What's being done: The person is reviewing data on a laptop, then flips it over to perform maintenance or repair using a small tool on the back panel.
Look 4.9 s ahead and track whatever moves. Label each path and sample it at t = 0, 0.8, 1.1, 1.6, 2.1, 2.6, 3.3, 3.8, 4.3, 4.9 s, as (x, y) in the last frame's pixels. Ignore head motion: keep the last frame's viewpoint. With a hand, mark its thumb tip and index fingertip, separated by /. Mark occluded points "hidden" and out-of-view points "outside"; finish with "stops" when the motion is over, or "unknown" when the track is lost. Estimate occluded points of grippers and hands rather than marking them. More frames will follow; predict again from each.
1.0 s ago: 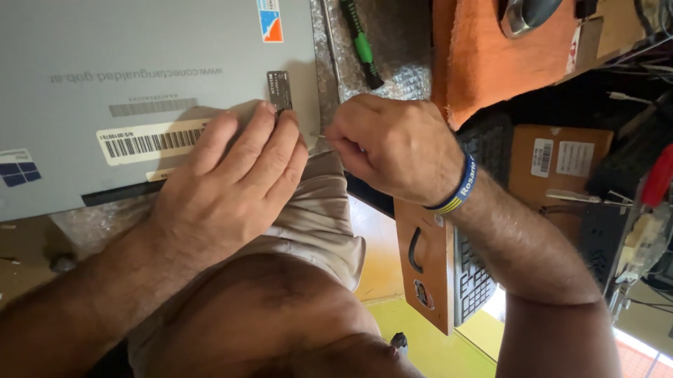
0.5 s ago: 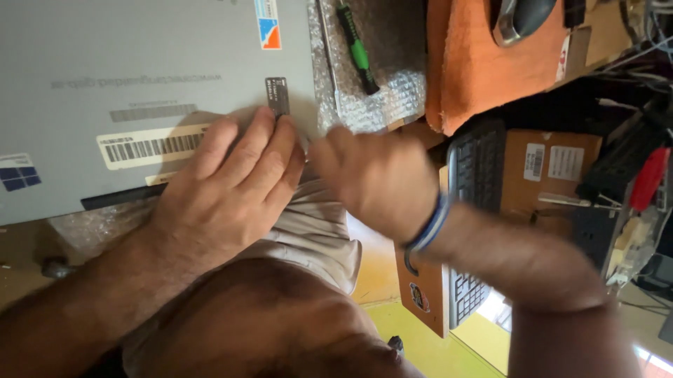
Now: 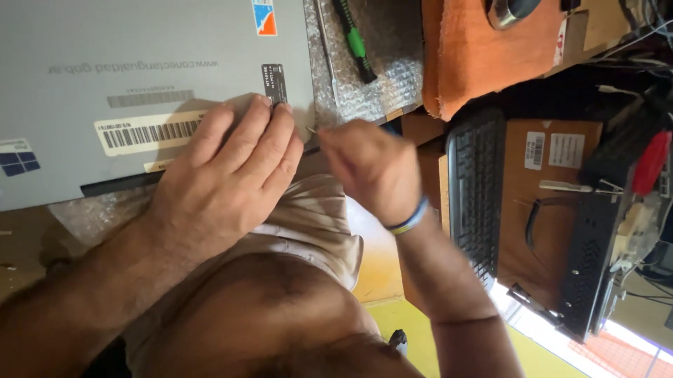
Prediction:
gray laptop with stickers: (154, 84) (153, 83) (154, 82) (156, 79) (161, 79) (171, 81) (167, 80) (166, 75) (172, 74) (176, 72)
left hand: (287, 140)/(294, 129) (291, 143)/(293, 133) (291, 146)/(296, 131) (299, 139)/(299, 134) (297, 146)/(309, 135) (305, 142)/(311, 140) (307, 147)/(311, 131) (311, 144)/(314, 133) (309, 146)/(313, 138) (310, 144)/(308, 138)
right hand: (329, 142)/(325, 135) (330, 144)/(329, 140) (336, 137)/(332, 157) (320, 130)/(327, 130) (329, 130)/(327, 135) (319, 132)/(325, 131) (325, 139)/(323, 152) (320, 128)/(328, 131) (328, 127)/(333, 134) (322, 128)/(329, 136)

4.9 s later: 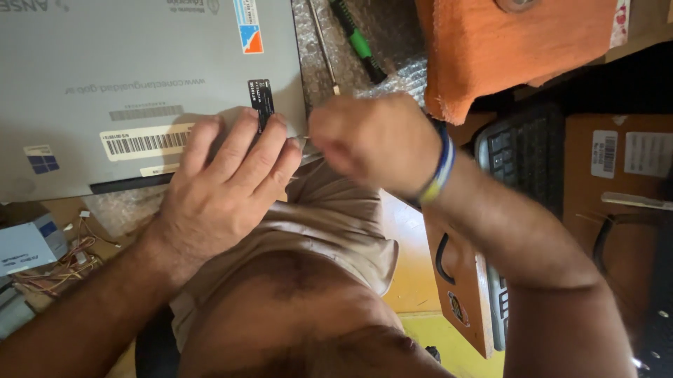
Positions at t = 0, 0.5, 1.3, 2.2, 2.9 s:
gray laptop with stickers: (149, 92) (141, 84) (142, 80) (143, 81) (136, 80)
small red-handled screwdriver: (307, 138) (303, 140) (307, 140) (305, 139) (291, 154)
left hand: (286, 152)/(287, 146) (285, 160)/(286, 158) (291, 170)/(293, 151) (285, 174)/(286, 159) (272, 171)/(281, 159)
right hand: (311, 134)/(317, 142) (299, 145)/(314, 152) (300, 146)/(316, 147) (311, 146)/(306, 131) (309, 160)/(308, 162)

